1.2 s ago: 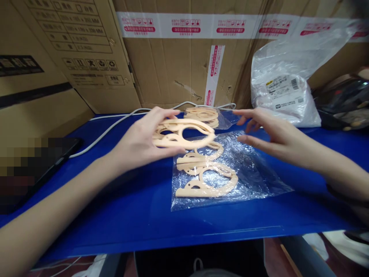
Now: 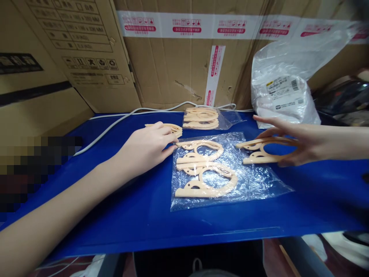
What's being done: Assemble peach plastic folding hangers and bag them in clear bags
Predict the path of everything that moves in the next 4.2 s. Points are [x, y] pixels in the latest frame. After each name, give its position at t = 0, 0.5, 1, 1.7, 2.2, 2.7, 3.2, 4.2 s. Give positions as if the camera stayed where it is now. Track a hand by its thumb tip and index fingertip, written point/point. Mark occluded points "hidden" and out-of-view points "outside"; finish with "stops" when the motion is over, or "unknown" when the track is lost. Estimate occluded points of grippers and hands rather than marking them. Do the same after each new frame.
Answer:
peach folding hanger: [269, 151] [231, 153] [218, 151] [202, 149] stops
left hand: [175, 144]/[175, 144] [174, 145]/[174, 147] [172, 144]/[172, 145] [171, 144]/[173, 147] [171, 144]/[173, 145] [173, 146]/[175, 148] [170, 143]/[172, 146] [178, 142]/[181, 134]
right hand: [277, 160]/[254, 119] [239, 166]/[225, 127] [240, 161]/[228, 127] [221, 155]/[215, 130] [222, 155]/[215, 129] [221, 154]/[213, 130] [219, 152]/[212, 131] [217, 154]/[214, 133]

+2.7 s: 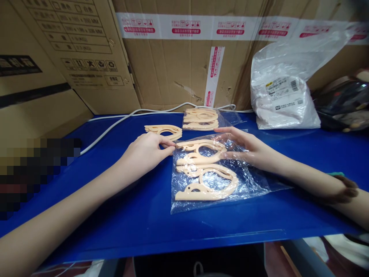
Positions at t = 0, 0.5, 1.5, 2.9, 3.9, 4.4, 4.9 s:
peach folding hanger: [163, 130] [163, 130] [170, 131] [162, 132] [201, 142] [235, 149] hidden
left hand: [173, 148]/[175, 149] [170, 145]/[172, 148] [178, 144]/[181, 135] [156, 144]/[156, 121] [191, 156]/[192, 124] [198, 168]/[204, 132] [177, 189]/[166, 190]
right hand: [221, 156]/[213, 132] [220, 154]/[213, 132] [218, 156]/[214, 135] [232, 146]/[227, 122] [231, 160]/[224, 122] [240, 166]/[226, 121] unknown

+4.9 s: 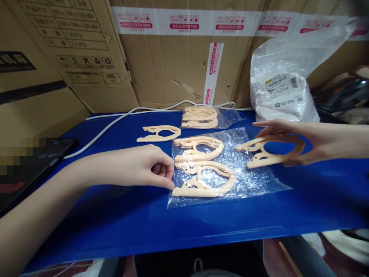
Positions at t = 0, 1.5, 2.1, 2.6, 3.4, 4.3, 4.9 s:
left hand: [176, 187]/[164, 188] [177, 194]/[168, 193] [177, 195]/[166, 193] [173, 191]/[166, 179] [174, 195]/[167, 178] [175, 197]/[164, 176] [169, 161]/[160, 148]

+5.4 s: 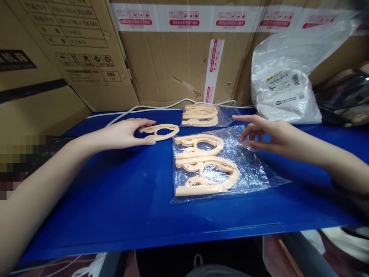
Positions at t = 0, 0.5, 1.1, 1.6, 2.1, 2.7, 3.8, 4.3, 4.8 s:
peach folding hanger: [159, 132] [165, 119] [217, 161] [263, 133] [262, 148] [230, 154] [207, 158] hidden hidden
left hand: [159, 141]/[155, 122] [167, 132]/[157, 92] [215, 184]/[221, 127] [191, 187]/[191, 123] unknown
right hand: [243, 144]/[231, 120] [245, 137]/[236, 115] [223, 190]/[209, 140] [261, 144]/[249, 108] [267, 158]/[246, 128] [254, 161]/[235, 126] [243, 137]/[236, 119] [240, 137]/[234, 119] [249, 127]/[234, 110]

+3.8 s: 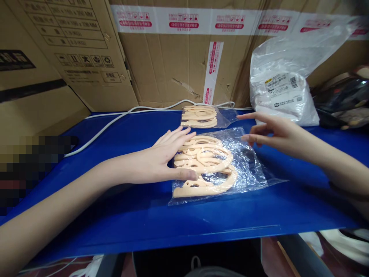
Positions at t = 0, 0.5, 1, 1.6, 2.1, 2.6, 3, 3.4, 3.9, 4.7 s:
clear plastic bag of hangers: [219, 167] [221, 165] [219, 165] [213, 160] [213, 161] [218, 158] [227, 146] [250, 103] [230, 108] [248, 87]
left hand: [199, 180]/[196, 134] [247, 188]/[239, 156] [251, 207]/[249, 178] [248, 201]/[257, 197] [242, 192]/[234, 190] [252, 196]/[243, 197] [230, 146]/[234, 133] [196, 117]/[192, 109] [203, 123]/[198, 109] [227, 129]/[220, 114]
right hand: [241, 139]/[234, 121] [238, 138]/[232, 121] [246, 129]/[232, 112] [228, 164]/[209, 143] [228, 155]/[208, 146] [224, 140]/[226, 130] [228, 133]/[234, 112] [256, 95]/[268, 82] [234, 101]/[235, 92] [255, 82]/[245, 80]

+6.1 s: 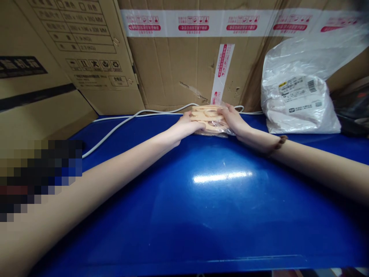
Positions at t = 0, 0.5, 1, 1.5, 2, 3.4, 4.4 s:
left hand: [205, 128]/[211, 113] [209, 130]/[213, 111] [201, 130]/[197, 110] [217, 166]/[212, 133] [212, 176]/[203, 144] unknown
right hand: [218, 110]/[218, 103] [207, 108]/[205, 109] [208, 99]/[208, 91] [222, 137]/[213, 116] [227, 179]/[216, 149] [226, 181]/[214, 153] [227, 172]/[212, 148]

